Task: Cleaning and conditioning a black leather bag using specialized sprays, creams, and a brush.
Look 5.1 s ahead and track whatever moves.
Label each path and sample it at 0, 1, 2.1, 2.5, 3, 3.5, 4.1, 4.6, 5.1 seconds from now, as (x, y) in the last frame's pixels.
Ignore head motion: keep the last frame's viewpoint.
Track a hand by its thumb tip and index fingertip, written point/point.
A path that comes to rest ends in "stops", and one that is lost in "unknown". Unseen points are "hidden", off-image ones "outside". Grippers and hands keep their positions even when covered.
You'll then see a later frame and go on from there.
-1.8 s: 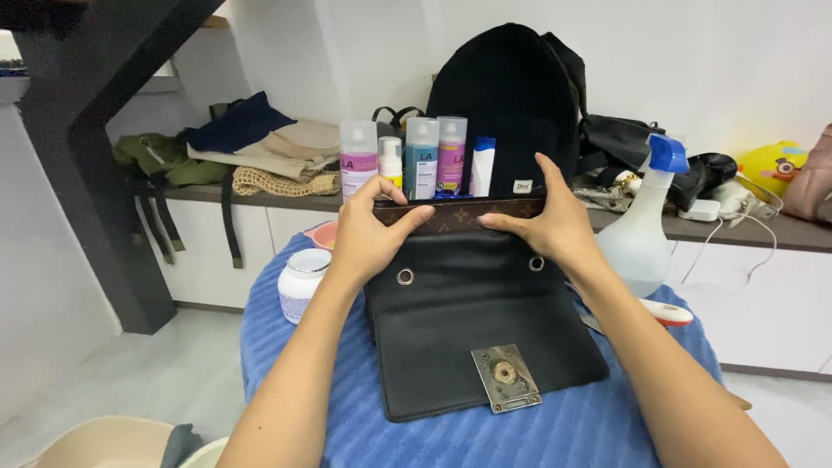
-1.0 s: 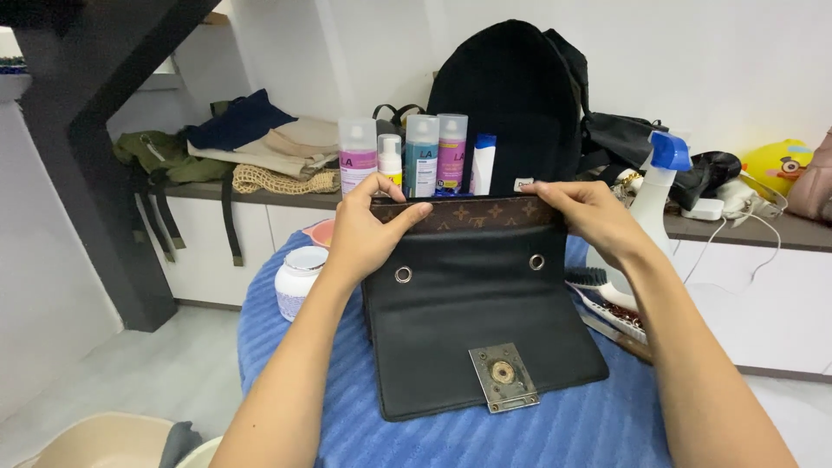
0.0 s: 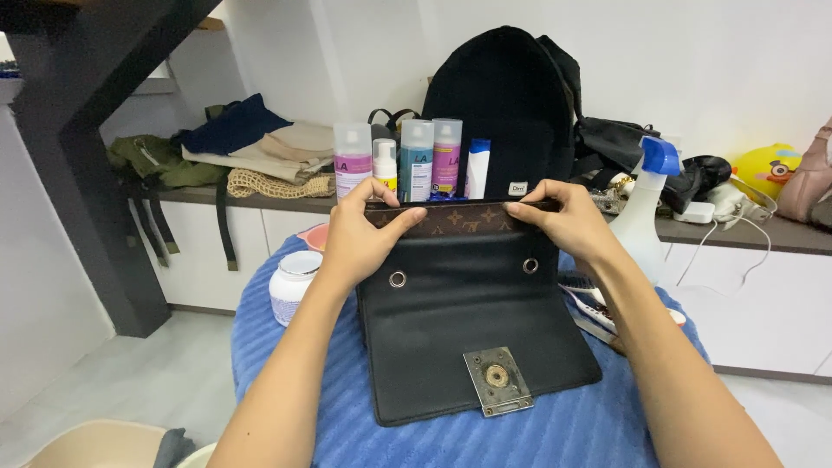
right hand: (511, 210)/(514, 202) (512, 213)/(509, 200) (574, 186)/(570, 180) (569, 181)/(558, 167) (544, 204)/(537, 190) (526, 206)/(531, 194) (510, 208)/(523, 202) (492, 216)/(530, 211) (595, 185)/(578, 207)

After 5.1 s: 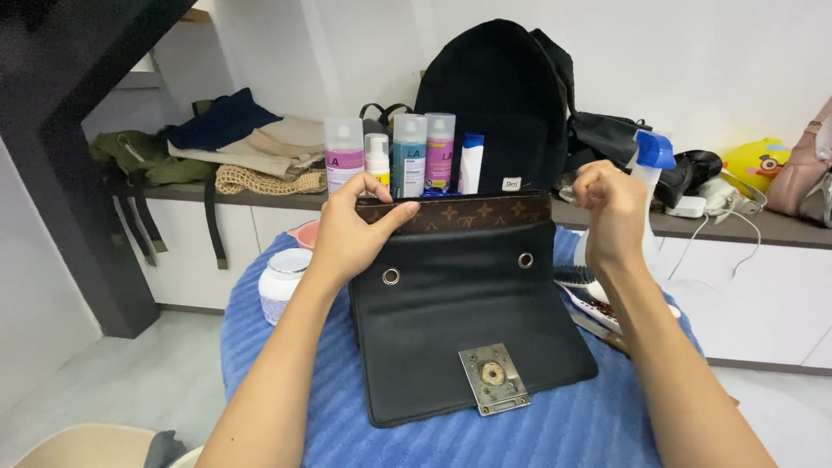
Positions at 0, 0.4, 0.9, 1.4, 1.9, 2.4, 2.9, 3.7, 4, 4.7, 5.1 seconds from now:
right hand: (591, 179)/(573, 202) (492, 231)/(508, 202) (437, 285)/(487, 215) (435, 296)/(454, 235) (445, 277)/(476, 221) (431, 272)/(466, 203) (481, 199)/(493, 195) (499, 224)/(510, 216) (482, 226)/(508, 220) (449, 212)/(478, 223) (508, 229)/(503, 221)

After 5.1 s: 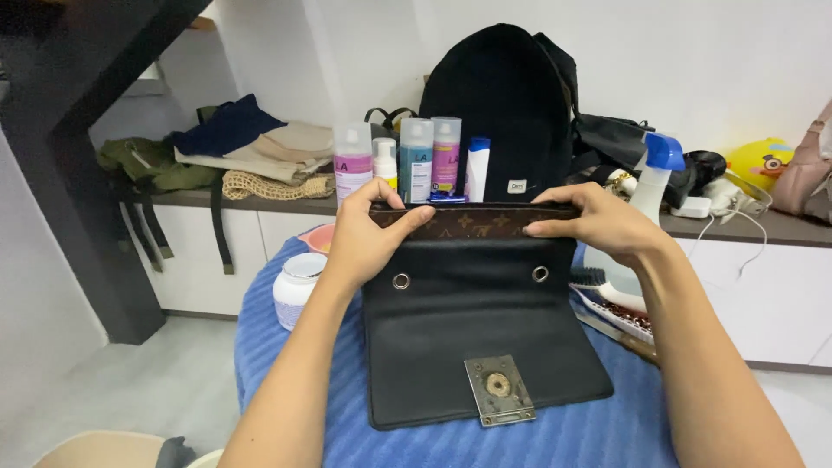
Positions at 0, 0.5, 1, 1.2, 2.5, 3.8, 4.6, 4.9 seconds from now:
white cream jar: (300, 290) (300, 290) (300, 290) (300, 290) (372, 275) (370, 270) (362, 268) (354, 266)
left hand: (429, 211)/(402, 211) (426, 208)/(398, 209) (348, 192)/(327, 181) (326, 263)/(285, 219) (369, 281)/(380, 253) (373, 283)/(352, 237) (363, 284)/(339, 228) (362, 284)/(324, 226)
right hand: (522, 230)/(517, 222) (492, 219)/(517, 220) (486, 207)/(495, 198) (481, 210)/(491, 197) (419, 309)/(399, 296) (407, 330)/(369, 294) (411, 326)/(375, 291) (427, 271)/(404, 294)

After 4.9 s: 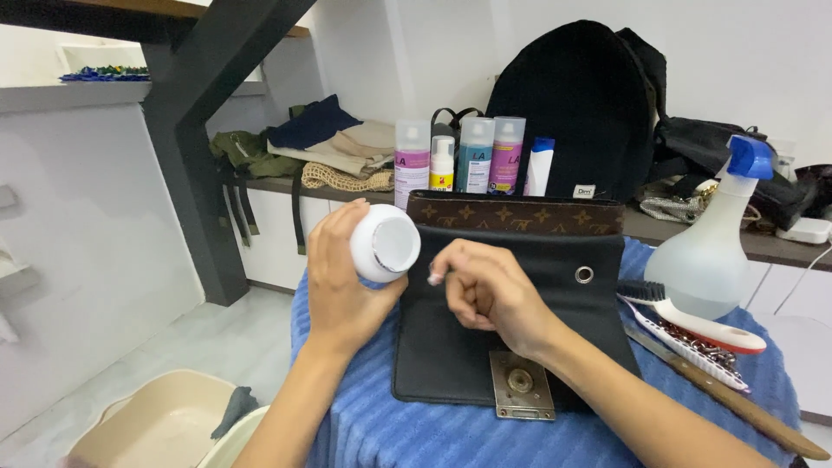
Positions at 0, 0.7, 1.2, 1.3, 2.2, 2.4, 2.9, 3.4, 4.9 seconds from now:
white cream jar: (383, 243) (385, 247) (407, 264) (407, 264) (376, 249) (379, 252) (384, 256) (376, 248) (345, 271)
left hand: (398, 266)/(366, 208) (405, 268)/(367, 209) (427, 288)/(400, 226) (427, 287)/(399, 227) (411, 275)/(353, 212) (417, 279)/(360, 215) (416, 280)/(369, 216) (410, 271)/(353, 213) (456, 185)/(454, 192)
right hand: (453, 257)/(430, 277) (448, 257)/(450, 268) (427, 274)/(456, 253) (427, 273)/(456, 252) (476, 219)/(442, 231) (496, 210)/(425, 235) (458, 268)/(419, 248) (524, 203)/(450, 226) (483, 200)/(511, 147)

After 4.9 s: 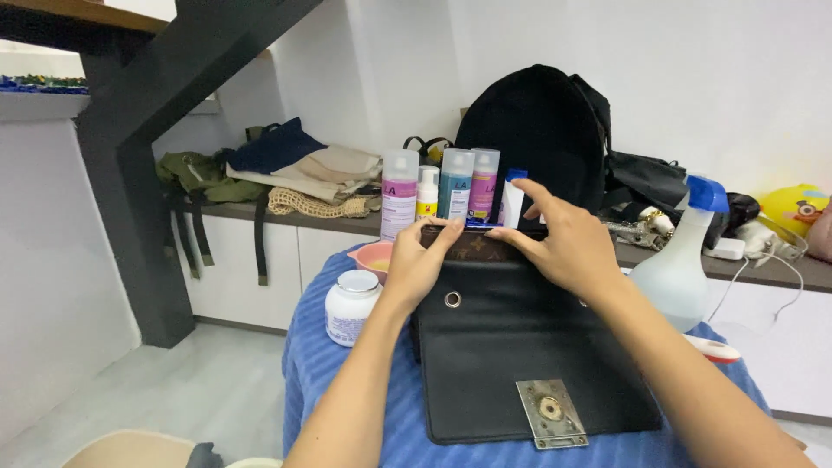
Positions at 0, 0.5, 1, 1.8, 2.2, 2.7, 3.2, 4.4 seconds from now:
right hand: (495, 234)/(517, 184) (539, 217)/(527, 190) (519, 275)/(513, 261) (472, 297)/(493, 249) (466, 309)/(474, 242) (480, 283)/(504, 219) (452, 336)/(470, 243) (523, 327)/(508, 252)

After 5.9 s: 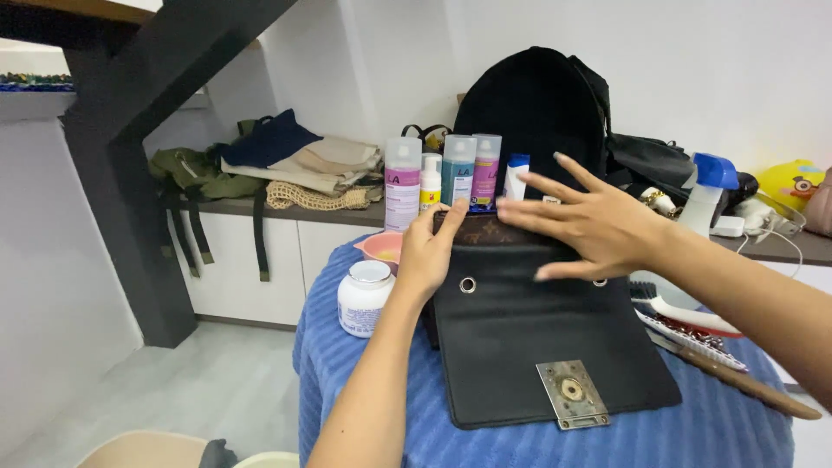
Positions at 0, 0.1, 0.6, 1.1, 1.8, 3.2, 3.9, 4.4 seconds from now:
left hand: (471, 197)/(467, 225) (470, 197)/(467, 226) (459, 199)/(461, 228) (424, 197)/(445, 192) (401, 181)/(458, 191) (400, 181)/(470, 196) (403, 179)/(474, 202) (409, 182)/(473, 201)
right hand: (536, 283)/(500, 218) (525, 296)/(493, 229) (529, 295)/(484, 232) (506, 297)/(462, 232) (451, 312)/(422, 232) (475, 289)/(465, 209) (542, 293)/(529, 251) (494, 321)/(485, 258)

